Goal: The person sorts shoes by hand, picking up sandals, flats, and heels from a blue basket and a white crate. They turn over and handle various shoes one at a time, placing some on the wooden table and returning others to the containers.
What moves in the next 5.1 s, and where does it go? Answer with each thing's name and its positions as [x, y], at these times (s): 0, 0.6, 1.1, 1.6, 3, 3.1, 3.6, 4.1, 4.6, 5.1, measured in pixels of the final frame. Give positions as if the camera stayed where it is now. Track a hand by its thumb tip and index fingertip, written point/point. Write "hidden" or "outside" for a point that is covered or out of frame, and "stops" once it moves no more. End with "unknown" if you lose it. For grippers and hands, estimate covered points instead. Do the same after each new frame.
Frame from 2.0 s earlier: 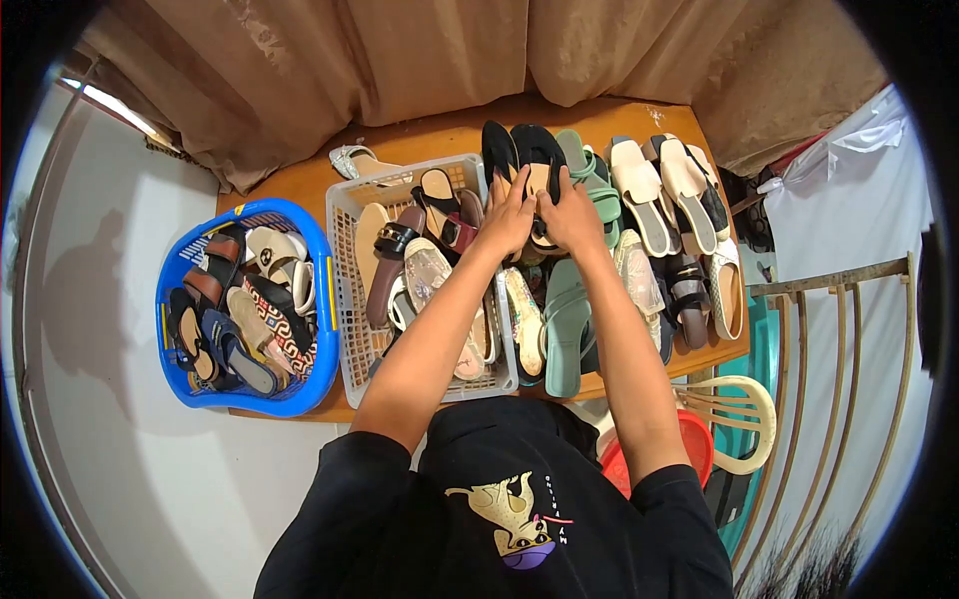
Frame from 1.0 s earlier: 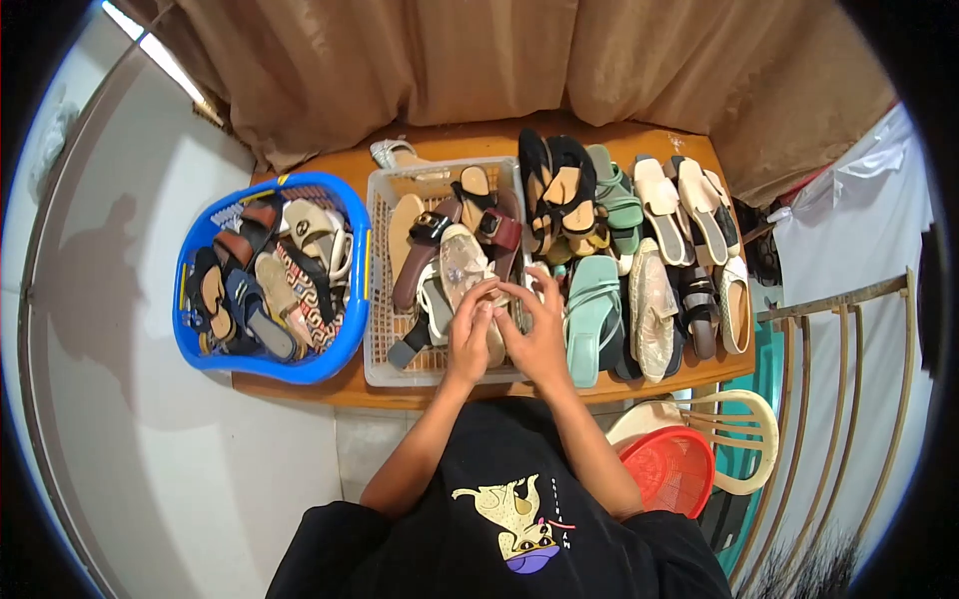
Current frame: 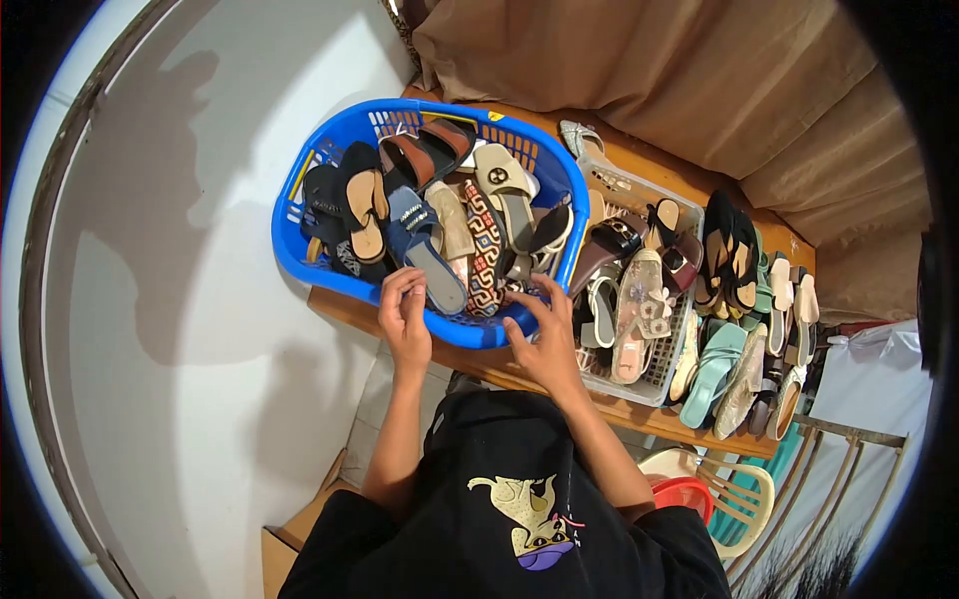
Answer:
navy blue slide sandal: [423, 249] [413, 235] [458, 209] stops
mustard yellow flat: hidden hidden [402, 231] [402, 231] [436, 221] [438, 218] [514, 230] [526, 235] [501, 229] [502, 213]
black slide with two brown straps: [426, 153] [426, 153] [426, 153] [426, 153] [426, 153] [426, 153] [433, 167] [408, 160] [402, 164] [390, 151]
black sandal with tan insole: [364, 207] [360, 188] [363, 199] [345, 183] [328, 181] stops
shoe with red geometric pattern: [482, 249] [482, 249] [503, 220] [502, 206] [502, 206] [502, 206] hidden hidden hidden hidden
beige fabric flat: [451, 228] [451, 228] [502, 218] hidden hidden hidden hidden hidden hidden hidden
left hand: [418, 284]/[418, 271] [396, 238]/[383, 206] [326, 208]/[327, 205] [405, 219]/[409, 193] [425, 248]/[423, 210] [443, 253]/[425, 207] [434, 212]/[422, 196] [356, 193]/[359, 185] [339, 194]/[338, 191] [349, 199]/[342, 180]
right hand: [511, 325]/[514, 297] [416, 290]/[429, 243] [454, 263]/[469, 229] [464, 264]/[483, 228] [454, 244]/[469, 231] [453, 246]/[466, 232] [539, 235]/[541, 234] [545, 232]/[545, 231] [494, 246]/[532, 219] [467, 250]/[460, 220]

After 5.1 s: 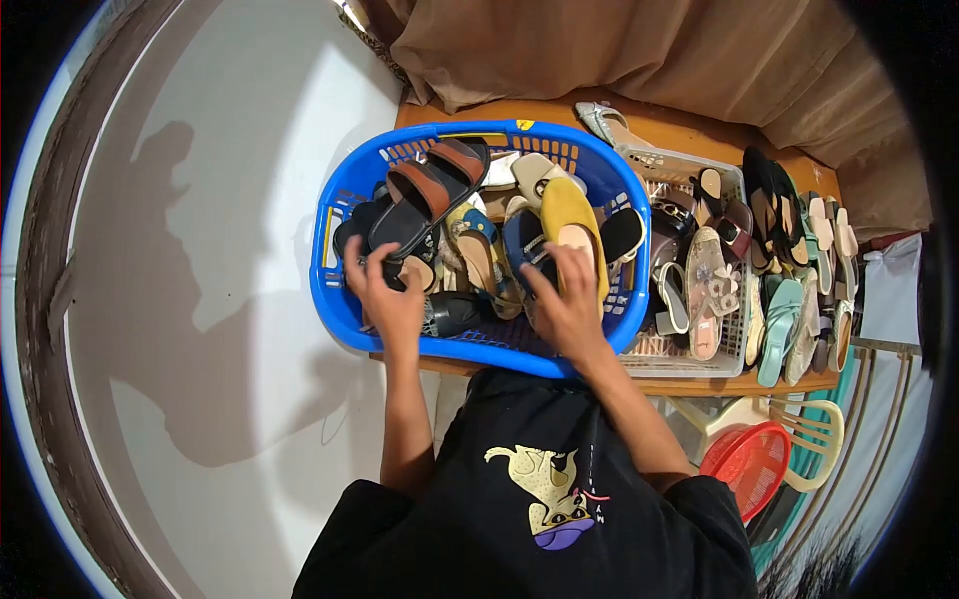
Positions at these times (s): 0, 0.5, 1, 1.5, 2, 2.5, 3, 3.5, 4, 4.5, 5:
yellow and blue patterned slingback heel: [481, 255] [473, 243] [486, 244] [491, 227] [506, 232] [492, 252] [520, 217] [513, 216] [493, 218] [581, 279] [593, 315]
yellow and blue patterned slingback heel: hidden hidden hidden [429, 264] [464, 282] [482, 305] [471, 221] [471, 218] [448, 206] [451, 235] [550, 260]
left hand: [401, 263]/[389, 246] [443, 288]/[445, 258] [432, 264]/[437, 260] [421, 261]/[404, 266] [432, 294]/[444, 283] [500, 340]/[494, 301] [485, 246]/[473, 228] [470, 241]/[466, 226] [470, 266]/[473, 237] [443, 264]/[471, 244] [512, 301]/[543, 280]
right hand: [549, 289]/[537, 261] [497, 295]/[490, 275] [510, 294]/[509, 267] [508, 274]/[506, 248] [515, 277]/[510, 270] [527, 335]/[559, 340] [528, 310]/[523, 293] [550, 280]/[562, 252] [523, 306]/[536, 266] [563, 302]/[565, 279] [607, 263]/[619, 261]

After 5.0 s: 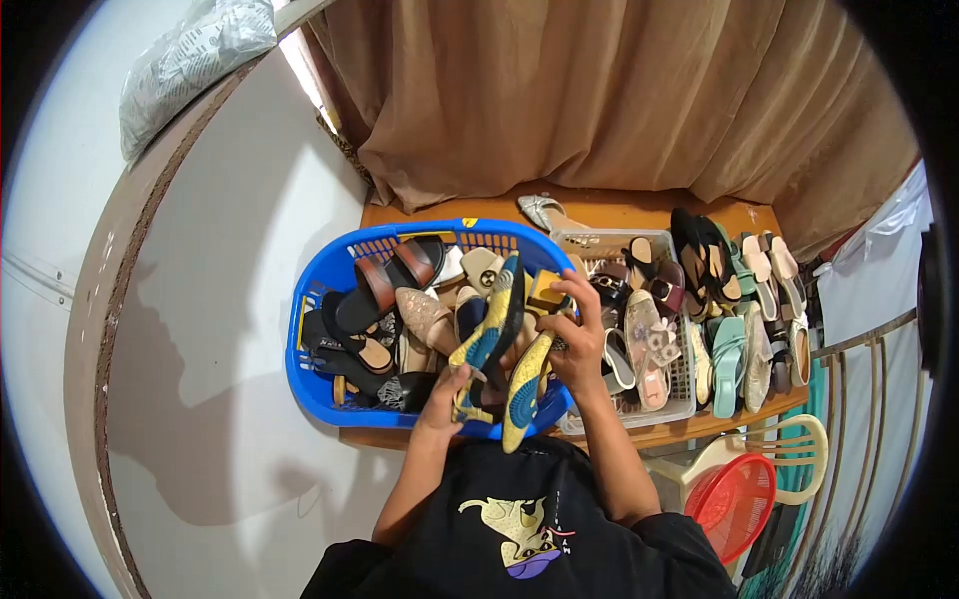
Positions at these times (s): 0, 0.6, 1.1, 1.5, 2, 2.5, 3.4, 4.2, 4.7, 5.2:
yellow and blue patterned slingback heel: [530, 374] [539, 385] [527, 377] [518, 371] [507, 363] [518, 368] [475, 354] [431, 329] [421, 328] [433, 314]
yellow and blue patterned slingback heel: [490, 332] [503, 363] [510, 342] [523, 352] [548, 355] [567, 353] [520, 351] [407, 360] [400, 362] [411, 347]
left hand: [459, 367]/[487, 351] [484, 399]/[539, 390] [515, 371]/[494, 338] [529, 397]/[498, 349] [534, 412]/[500, 354] [472, 406]/[508, 367] [482, 378]/[450, 327] [402, 349]/[427, 327] [396, 347]/[429, 322] [369, 364]/[391, 298]
right hand: [536, 329]/[544, 325] [546, 337]/[547, 335] [516, 353]/[533, 315] [531, 351]/[535, 322] [563, 343]/[556, 317] [564, 347]/[551, 323] [515, 339]/[515, 319] [439, 408]/[472, 326] [452, 409]/[460, 353] [460, 395]/[474, 344]

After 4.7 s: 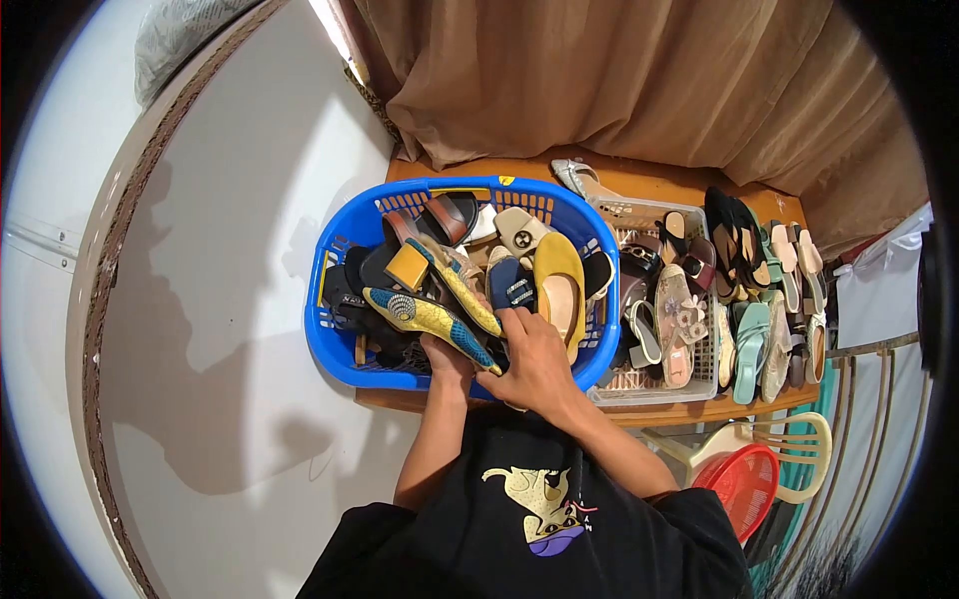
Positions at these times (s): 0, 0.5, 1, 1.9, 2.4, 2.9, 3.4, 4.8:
yellow and blue patterned slingback heel: [457, 286] [472, 272] [487, 290] [738, 376] [775, 378] hidden hidden hidden
yellow and blue patterned slingback heel: [433, 322] [447, 306] [469, 322] [754, 408] [792, 407] [812, 386] [826, 307] [818, 250]
left hand: [429, 306]/[464, 280] [402, 323]/[426, 253] [408, 258]/[449, 233] [715, 419]/[709, 392] [758, 414]/[756, 400] [787, 404]/[781, 389] [808, 323]/[801, 314] [800, 266]/[785, 259]
right hand: [486, 373]/[499, 315] [496, 359]/[515, 306] [512, 376]/[529, 323] [714, 450]/[732, 411] [753, 447]/[764, 411] [781, 422]/[786, 402] [800, 342]/[810, 323] [804, 282]/[808, 266]

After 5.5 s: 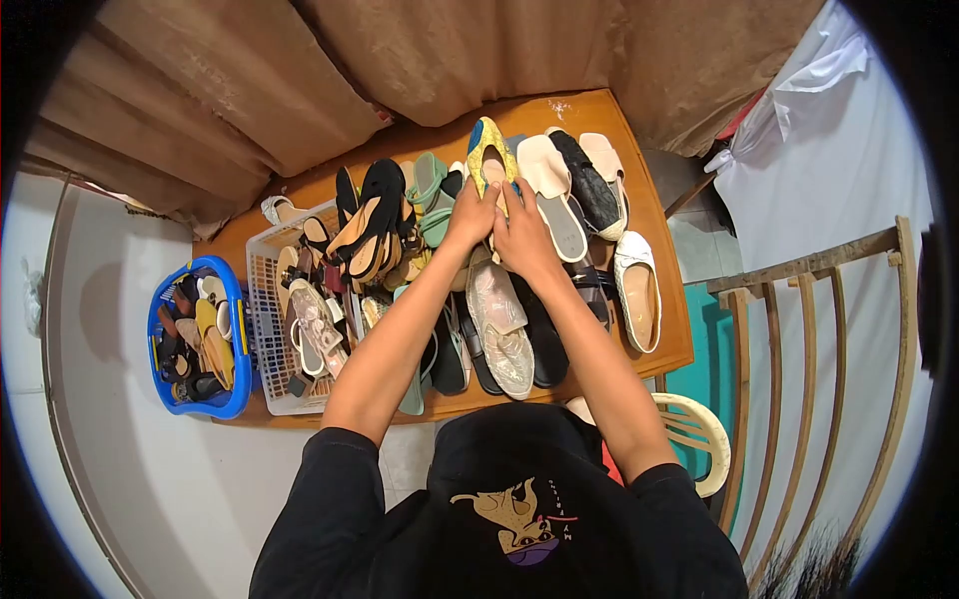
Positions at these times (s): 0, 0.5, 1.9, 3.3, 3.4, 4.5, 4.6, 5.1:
yellow and blue patterned slingback heel: [491, 168] [491, 171] [489, 166] [488, 193] stops
translucent pink sandal with bow: [318, 329] [318, 329] [318, 329] [318, 329] [318, 329] [308, 312] [304, 313] [295, 322]
white strappy block-heel sandal: [306, 347] [306, 347] [306, 347] [306, 347] [306, 347] [288, 339] [287, 339] [290, 353]
left hand: [496, 181]/[487, 176] [496, 189]/[467, 156] [497, 178]/[476, 146] [326, 388]/[322, 370] [318, 388]/[315, 372] [293, 369]/[283, 350] [291, 368]/[281, 351] [298, 372]/[279, 351]
right hand: [497, 212]/[508, 182] [496, 221]/[506, 189] [496, 223]/[500, 195] [376, 378]/[370, 348] [360, 383]/[354, 355] [326, 367]/[329, 323] [322, 369]/[324, 327] [320, 382]/[307, 345]

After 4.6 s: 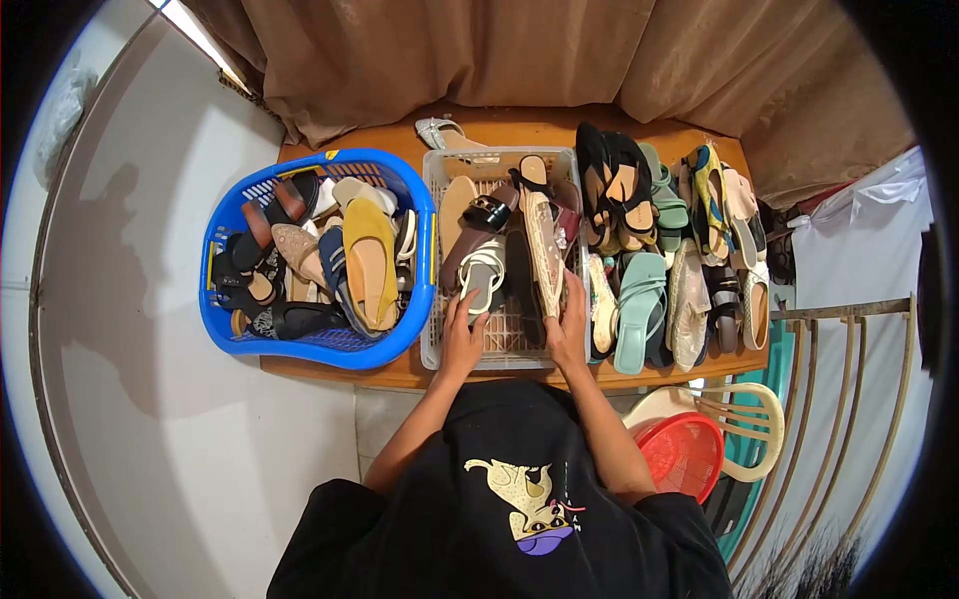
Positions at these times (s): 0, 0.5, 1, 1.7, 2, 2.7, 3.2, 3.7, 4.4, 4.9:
translucent pink sandal with bow: [542, 252] [511, 259] [507, 269] [502, 273] [515, 268] [553, 255] [536, 254] [523, 258] [432, 250] [432, 250]
white strappy block-heel sandal: [481, 277] [483, 295] [479, 298] [474, 300] [473, 293] [470, 279] [474, 275] [477, 277] [415, 271] [415, 271]
left hand: [485, 313]/[474, 290] [496, 319]/[474, 290] [495, 322]/[465, 288] [489, 324]/[466, 283] [487, 314]/[454, 281] [459, 297]/[439, 290] [466, 302]/[448, 282] [480, 343]/[464, 323] [349, 331]/[349, 309] [268, 292]/[252, 277]
right hand: [553, 317]/[569, 272] [523, 333]/[525, 288] [520, 343]/[513, 319] [519, 348]/[505, 310] [535, 330]/[531, 287] [562, 313]/[556, 289] [545, 308]/[543, 287] [523, 332]/[522, 304] [421, 318]/[416, 308] [271, 287]/[279, 274]

